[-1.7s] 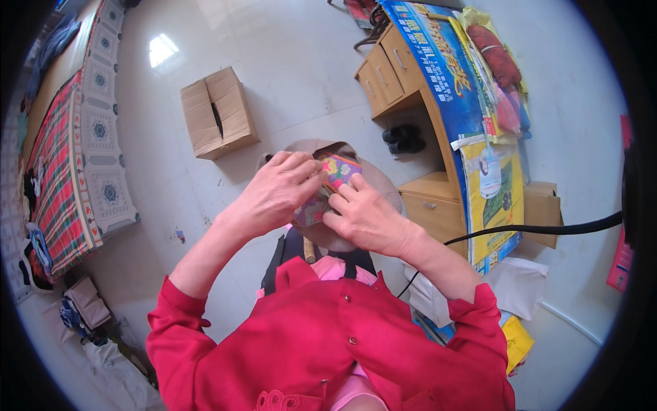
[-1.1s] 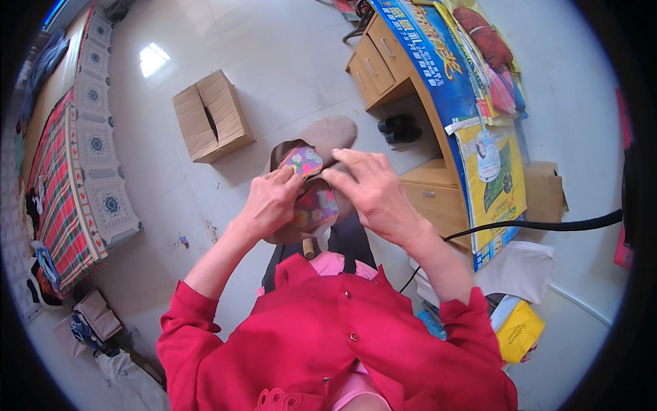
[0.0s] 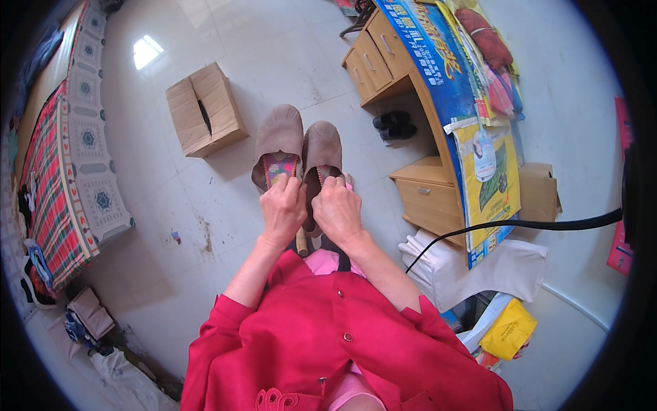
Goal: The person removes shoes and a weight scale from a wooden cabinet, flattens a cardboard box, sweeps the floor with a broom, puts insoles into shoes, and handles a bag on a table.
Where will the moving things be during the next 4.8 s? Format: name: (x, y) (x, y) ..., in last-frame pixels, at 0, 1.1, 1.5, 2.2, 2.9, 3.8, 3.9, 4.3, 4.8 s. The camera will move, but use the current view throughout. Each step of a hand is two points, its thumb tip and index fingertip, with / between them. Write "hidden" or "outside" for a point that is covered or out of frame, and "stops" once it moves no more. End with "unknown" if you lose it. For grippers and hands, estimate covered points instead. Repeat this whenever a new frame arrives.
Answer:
pair of brown cloth shoes: (300, 154) (281, 145) (294, 149) (320, 168) (358, 163) (356, 196) (358, 196) (382, 198) (357, 167)
colorful embroidered insole: (325, 174) (362, 175) (376, 170) (470, 153) (480, 167) stops
colorful embroidered insole: (279, 170) (253, 145) (266, 141) (299, 158) hidden (353, 181) (359, 162) (363, 158) (475, 168)
left hand: (302, 187)/(298, 188) (272, 162)/(265, 160) (285, 158)/(275, 161) (309, 177)/(300, 180) (334, 197)/(342, 192) (341, 207)/(345, 204) (338, 205)/(342, 201) (353, 198)/(362, 191) (337, 181)/(337, 178)
right hand: (321, 195)/(330, 192) (380, 192)/(369, 183) (394, 185)/(386, 180) (470, 175)/(474, 173) (340, 178)/(339, 175) (360, 183)/(365, 171) (374, 174)/(377, 165) (364, 155)/(369, 150) (487, 161)/(486, 164)

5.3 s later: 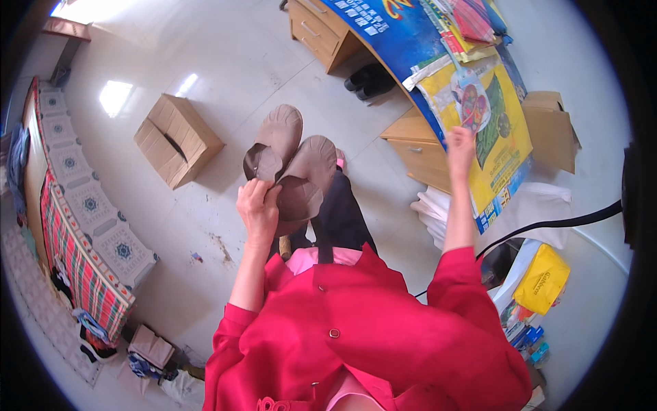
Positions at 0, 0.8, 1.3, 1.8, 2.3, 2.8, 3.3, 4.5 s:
pair of brown cloth shoes: (291, 167) (209, 215) (174, 253) (158, 229) (120, 210) (108, 146) (77, 66) (69, 20)
short straw broom: (285, 247) (269, 195) (256, 180) (216, 120) (161, 52) (152, 7) outside hidden
left hand: (274, 189)/(269, 189) (206, 230)/(203, 232) (176, 264)/(176, 270) (159, 246)/(158, 251) (122, 223)/(122, 229) (107, 155)/(105, 160) (73, 75)/(71, 78) (67, 24)/(65, 26)
right hand: (443, 134)/(447, 131) (301, 216)/(295, 211) (318, 209)/(316, 178) (287, 164)/(288, 135) (234, 95)/(235, 74) (200, 31)/(214, 17) outside unknown

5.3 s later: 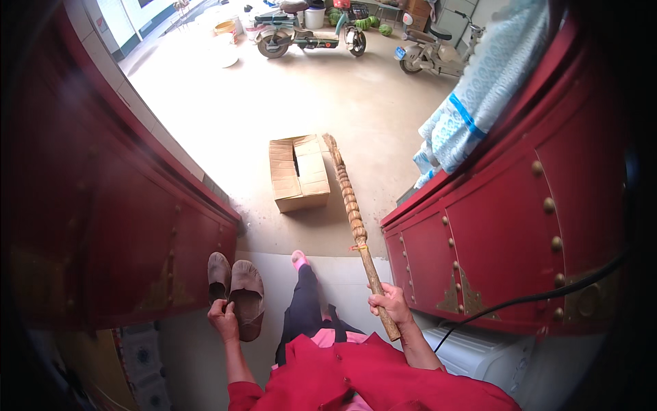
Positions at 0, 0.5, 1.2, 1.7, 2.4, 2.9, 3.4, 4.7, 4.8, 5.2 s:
pair of brown cloth shoes: (238, 292) (244, 228) (216, 206) (204, 199) (171, 184) (152, 169) (143, 148) (141, 109) (142, 104) (141, 89)
short straw broom: (358, 231) (347, 141) (302, 91) (263, 67) (218, 60) (182, 49) (170, 49) (164, 40) stops
left hand: (231, 305)/(226, 305) (229, 193)/(224, 191) (202, 139)/(198, 139) (180, 120)/(178, 121) (148, 112)/(146, 113) (131, 98)/(129, 98) (124, 89)/(122, 89) (127, 64)/(126, 65) (128, 60)/(127, 60) (131, 49)/(130, 49)
right hand: (371, 298)/(368, 289) (359, 178)/(355, 179) (311, 106)/(311, 110) (275, 70)/(276, 75) (225, 61)/(226, 64) (186, 49)/(187, 52) (173, 51)/(173, 52) (162, 41)/(163, 43) (161, 40)/(162, 42) (159, 39)/(158, 39)

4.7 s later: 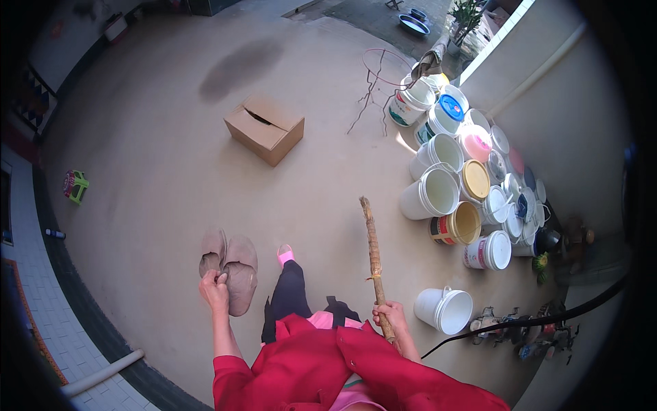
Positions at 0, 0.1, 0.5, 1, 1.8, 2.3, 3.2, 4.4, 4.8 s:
pair of brown cloth shoes: (231, 267) (232, 248) (231, 194) (260, 146) (300, 101) (370, 66) (370, 66) (370, 66) hidden
short straw broom: (375, 263) (373, 251) (357, 208) (351, 143) (345, 130) (334, 142) (345, 247) (375, 376) (393, 381)
left hand: (223, 280)/(218, 281) (222, 247)/(217, 247) (228, 156)/(224, 155) (268, 79)/(264, 79) (313, 41)/(310, 40) (338, 47)/(336, 48) (350, 150)/(348, 150) (425, 286)/(424, 285) (430, 284)/(426, 282)
right hand: (377, 310)/(376, 308) (373, 291)/(372, 291) (358, 239)/(357, 242) (362, 167)/(363, 170) (334, 148)/(333, 153) (310, 161)/(308, 165) (319, 224)/(311, 224) (361, 383)/(359, 375) (384, 385)/(377, 380)

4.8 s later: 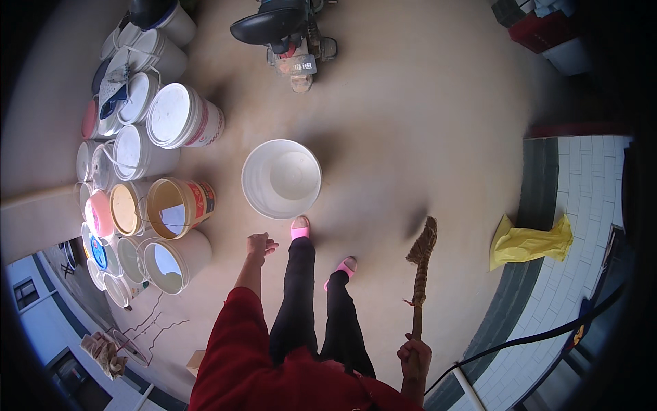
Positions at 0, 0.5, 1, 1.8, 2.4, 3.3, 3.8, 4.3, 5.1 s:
short straw broom: (420, 283) (410, 252) (448, 234) (538, 122) (556, 90) (582, 97) (587, 103) (595, 101) (593, 90)
white plastic bucket: (281, 179) (278, 182) (289, 176) (388, 59) (491, 18) (576, 60) hidden hidden hidden
left hand: (267, 233)/(268, 237) (259, 216)/(258, 215) (267, 221)/(265, 219) (364, 99)/(360, 102) (477, 17)/(472, 15) (568, 50)/(566, 51) unknown
right hand: (413, 341)/(407, 335) (410, 324)/(404, 317) (424, 313)/(421, 306) (532, 148)/(527, 150) (553, 96)/(554, 96) (581, 97)/(579, 94) (587, 106)/(587, 105) (596, 105)/(595, 104) (597, 98)/(597, 98)

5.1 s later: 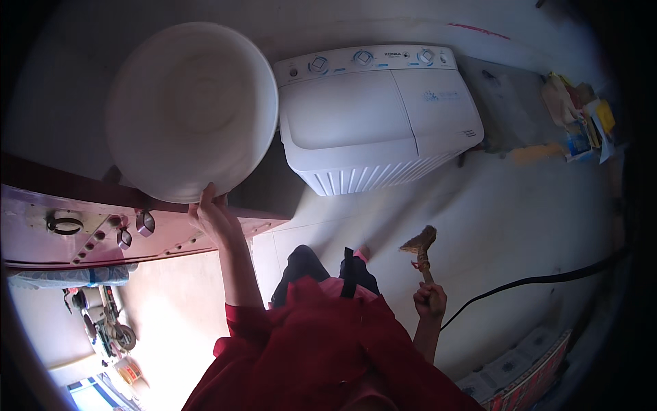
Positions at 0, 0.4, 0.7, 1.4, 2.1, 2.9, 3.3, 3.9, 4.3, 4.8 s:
short straw broom: (423, 259) (433, 240) (418, 244) (403, 241) (431, 238) (471, 280) (491, 283) (519, 272) (556, 263) (561, 254)
white plastic bucket: (193, 111) (199, 125) (231, 155) (267, 180) hidden hidden hidden hidden hidden hidden
left hand: (209, 186)/(204, 181) (218, 171)/(217, 170) (245, 182)/(243, 183) (285, 198)/(277, 200) (271, 205)/(275, 208) (370, 204)/(368, 205) (406, 190)/(404, 192) (491, 165)/(489, 166) (505, 183)/(505, 185) (549, 184)/(548, 185)
right hand: (434, 285)/(430, 285) (444, 266)/(436, 266) (433, 272)/(425, 272) (415, 263)/(405, 263) (425, 273)/(419, 273) (452, 295)/(450, 295) (482, 298)/(480, 299) (515, 278)/(513, 278) (550, 265)/(549, 265) (557, 255)/(556, 256)

